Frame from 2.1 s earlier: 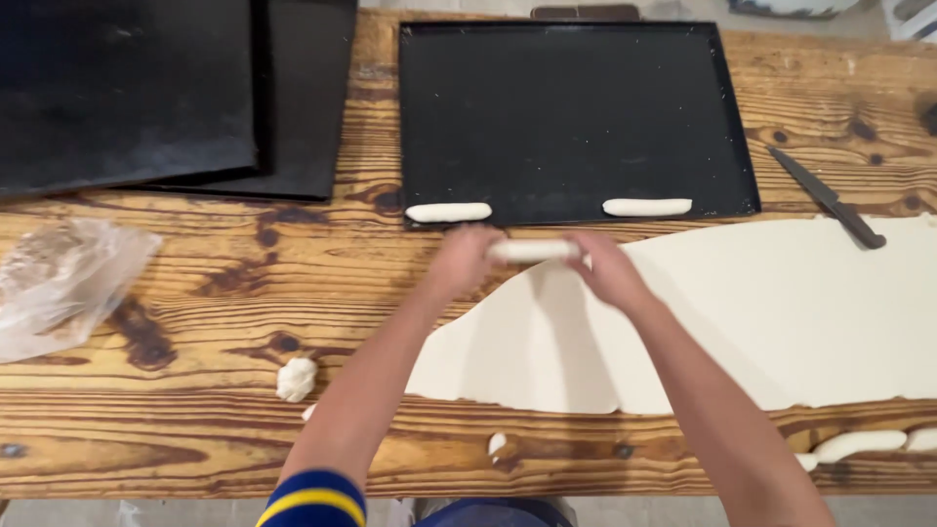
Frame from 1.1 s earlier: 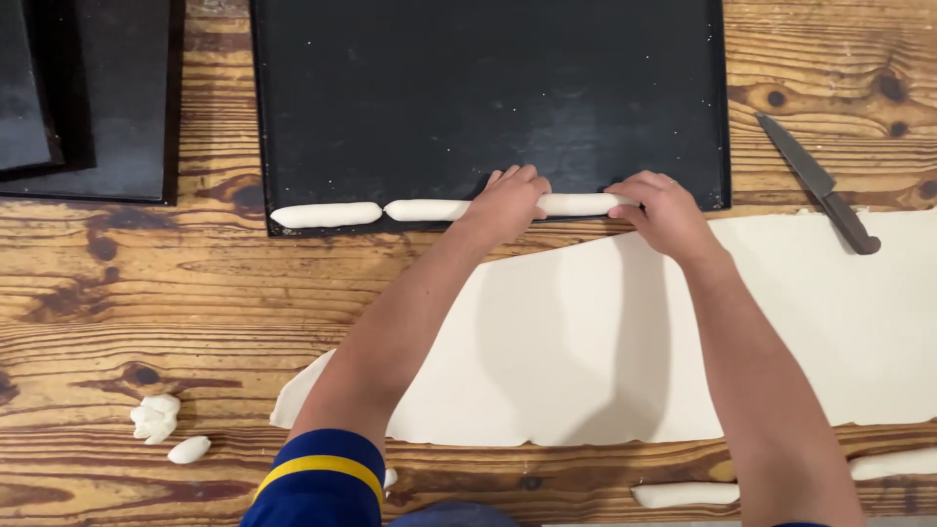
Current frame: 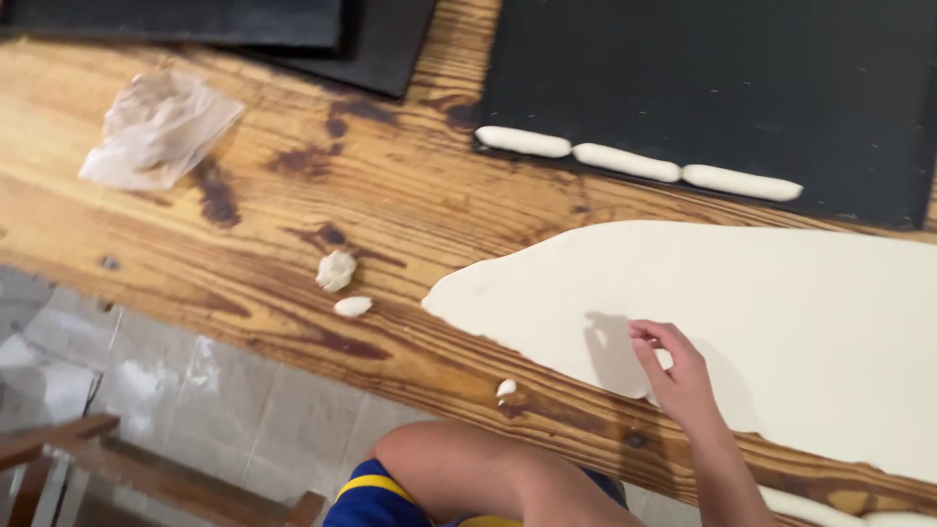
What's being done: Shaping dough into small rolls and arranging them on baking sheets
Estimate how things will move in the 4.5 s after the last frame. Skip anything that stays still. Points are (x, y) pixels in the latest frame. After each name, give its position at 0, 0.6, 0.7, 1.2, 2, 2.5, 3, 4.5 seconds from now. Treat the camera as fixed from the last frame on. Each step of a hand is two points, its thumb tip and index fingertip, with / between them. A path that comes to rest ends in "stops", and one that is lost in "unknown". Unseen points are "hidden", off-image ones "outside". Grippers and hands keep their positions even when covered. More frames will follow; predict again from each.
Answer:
small white dough roll: (808, 509) (808, 509) (808, 509) (808, 509) (808, 509) (808, 509) (808, 509) (770, 503)
left hand: (626, 384)/(654, 358) (545, 190)/(544, 166) (529, 171)/(530, 147) (493, 154)/(493, 136) (586, 179)/(589, 156) (693, 202)/(699, 179) (682, 205)/(695, 169) (739, 496)/(744, 451)
right hand: (638, 345)/(633, 326) (570, 208)/(572, 183) (557, 176)/(559, 150) (540, 156)/(541, 141) (645, 175)/(646, 159) (763, 204)/(758, 185) (781, 206)/(787, 182) (748, 495)/(782, 459)

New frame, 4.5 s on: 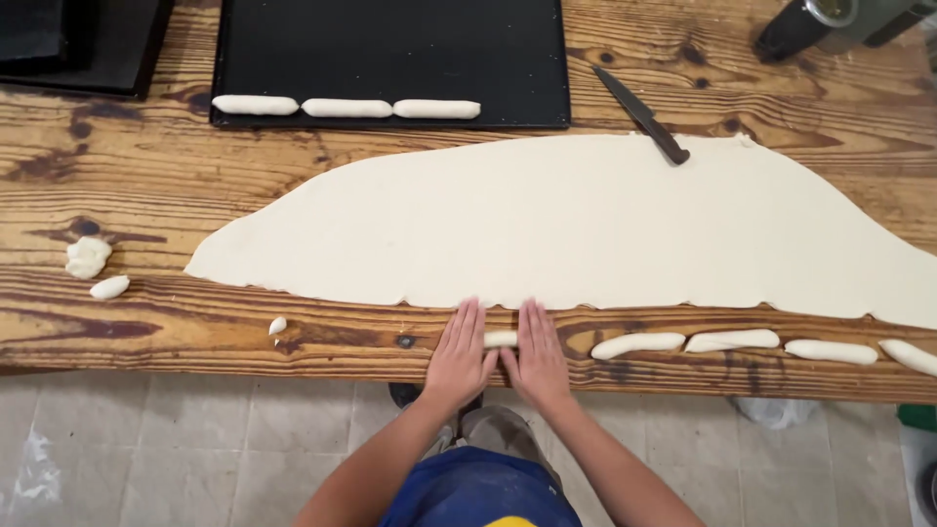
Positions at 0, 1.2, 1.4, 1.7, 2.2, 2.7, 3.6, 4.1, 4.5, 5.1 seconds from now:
small white dough roll: (501, 338) (488, 341) (483, 358) (503, 359) (499, 310) (520, 116) (474, 89) stops
small white dough roll: (637, 344) (637, 344) (637, 344) (637, 344) (637, 344) (637, 344) (637, 344) (649, 342) (636, 334) (603, 349)
left hand: (492, 350)/(485, 309) (511, 347)/(493, 302) (505, 385)/(489, 337) (501, 371)/(474, 335) (479, 319)/(485, 304) (502, 141)/(508, 122) (509, 230)/(512, 216) (615, 360)/(625, 337) (623, 345)/(623, 307) (566, 360)/(564, 342)
right hand: (500, 348)/(518, 309) (504, 343)/(504, 308) (513, 372)/(518, 337) (524, 371)/(536, 340) (531, 311)/(526, 296) (543, 133)/(542, 118) (547, 253)/(538, 249) (664, 353)/(662, 328) (622, 345)/(637, 308) (621, 367)/(622, 344)

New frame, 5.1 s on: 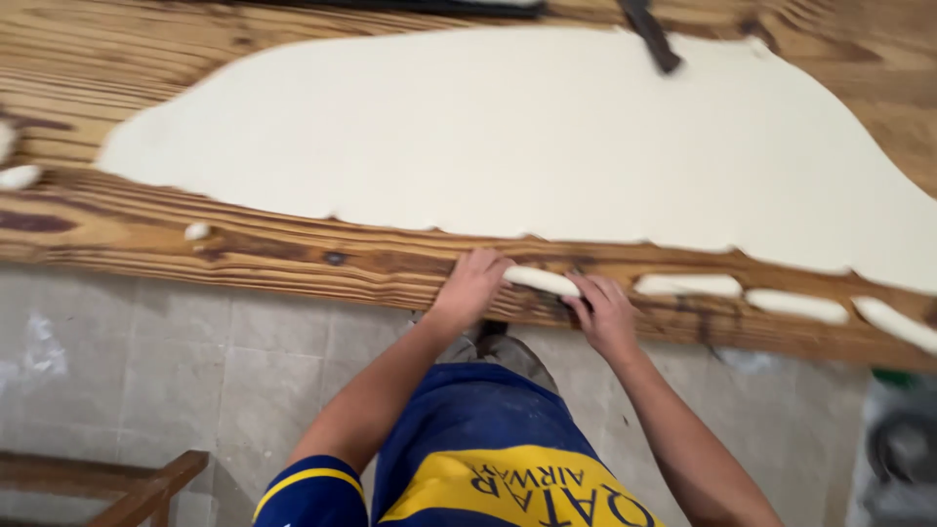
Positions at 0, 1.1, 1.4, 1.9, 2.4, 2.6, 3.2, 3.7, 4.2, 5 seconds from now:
small white dough roll: (542, 280) outside outside outside outside stops
small white dough roll: (688, 285) (688, 285) (688, 285) (688, 285) (688, 285) (688, 285) (624, 286) (607, 287) (606, 283) (448, 223)
left hand: (509, 288)/(510, 268) outside outside outside (280, 77)/(288, 54) (456, 255)/(471, 231) (588, 285)/(615, 273) (603, 326)/(621, 284) (610, 309)/(617, 269) (417, 232)/(427, 208)
right hand: (563, 301)/(568, 276) outside outside outside (444, 273)/(451, 260) (590, 339)/(611, 323) (636, 301)/(643, 280) (613, 316)/(625, 282) (618, 302)/(630, 271) (480, 237)/(477, 214)

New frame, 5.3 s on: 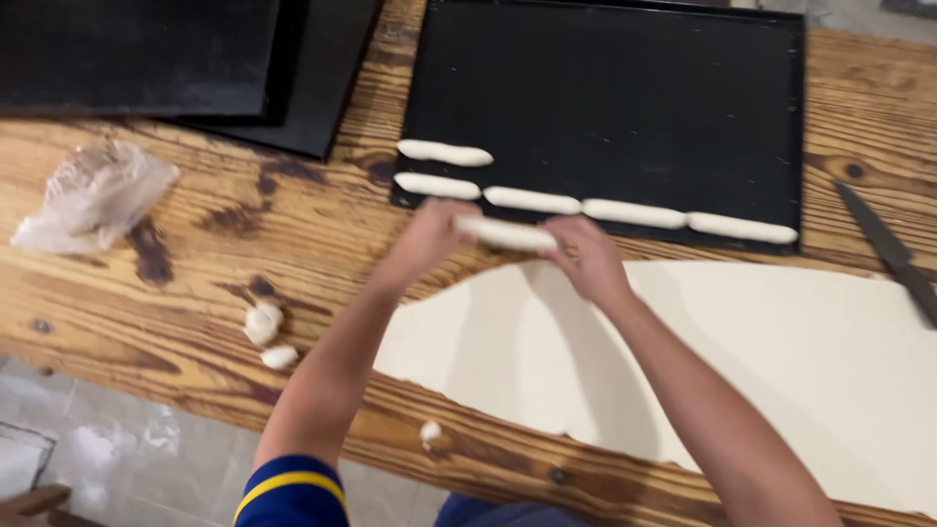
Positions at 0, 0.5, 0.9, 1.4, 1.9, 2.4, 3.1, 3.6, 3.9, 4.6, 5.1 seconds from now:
small white dough roll: (507, 233) (454, 119) stops
small white dough roll: outside outside outside outside outside outside outside outside outside (505, 164) (471, 95)
left hand: (479, 235)/(483, 213) (431, 128)/(432, 108) (427, 128)/(428, 109) (399, 122)/(395, 87) (477, 324)/(489, 311) outside outside outside outside (491, 185)/(488, 156) (445, 104)/(452, 83)
right hand: (543, 249)/(544, 229) (478, 128)/(483, 114) (490, 135)/(495, 116) (506, 137)/(505, 111) (583, 453)/(579, 435) outside outside outside outside (534, 181)/(532, 156) (488, 103)/(492, 86)

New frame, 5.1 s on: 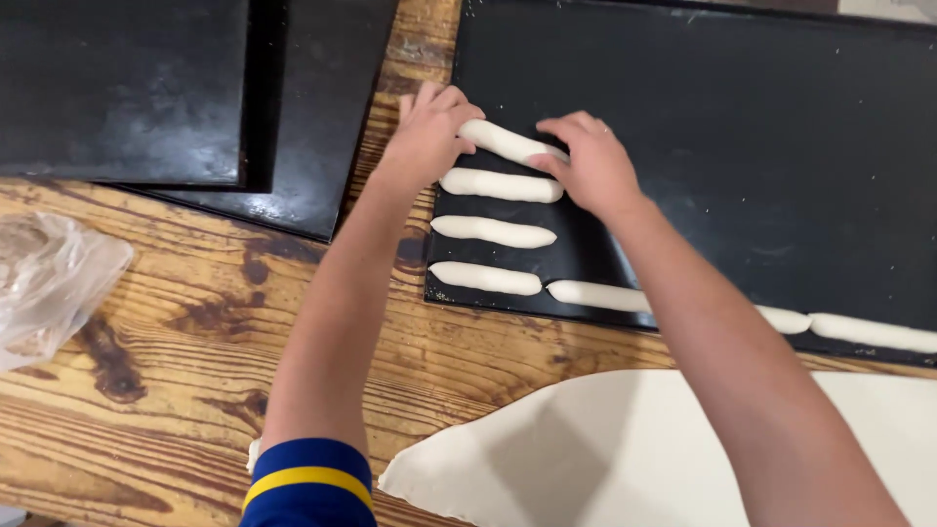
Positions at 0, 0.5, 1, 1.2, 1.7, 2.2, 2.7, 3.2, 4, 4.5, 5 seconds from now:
small white dough roll: outside outside outside outside outside outside outside outside (598, 277) (538, 84) (535, 81)
left hand: (471, 148)/(480, 120) (468, 141)/(476, 121) (513, 342)/(507, 321) outside outside outside outside outside (566, 267)/(571, 245) (509, 91)/(508, 65) (496, 87)/(494, 70)
right hand: (535, 159)/(539, 130) (544, 147)/(538, 124) (615, 368)/(596, 338) outside outside outside outside outside (633, 280)/(634, 253) (568, 93)/(565, 79) (574, 100)/(579, 71)

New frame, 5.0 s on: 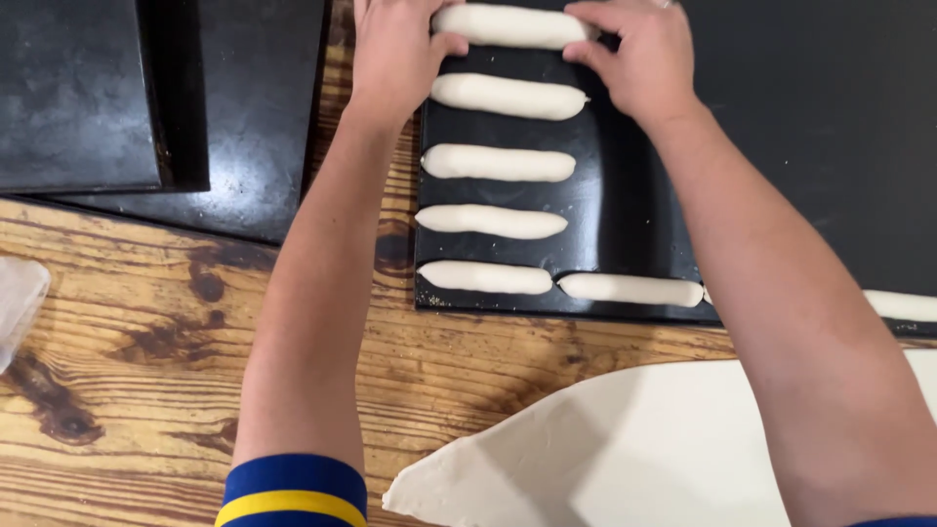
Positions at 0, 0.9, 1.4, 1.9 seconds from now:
left hand: (462, 35)/(458, 11) (453, 102)/(464, 72) (478, 136)/(473, 83) (529, 244)/(520, 116)
right hand: (562, 48)/(569, 9) (554, 104)/(555, 74) (570, 118)/(576, 55) (672, 483)/(675, 472)

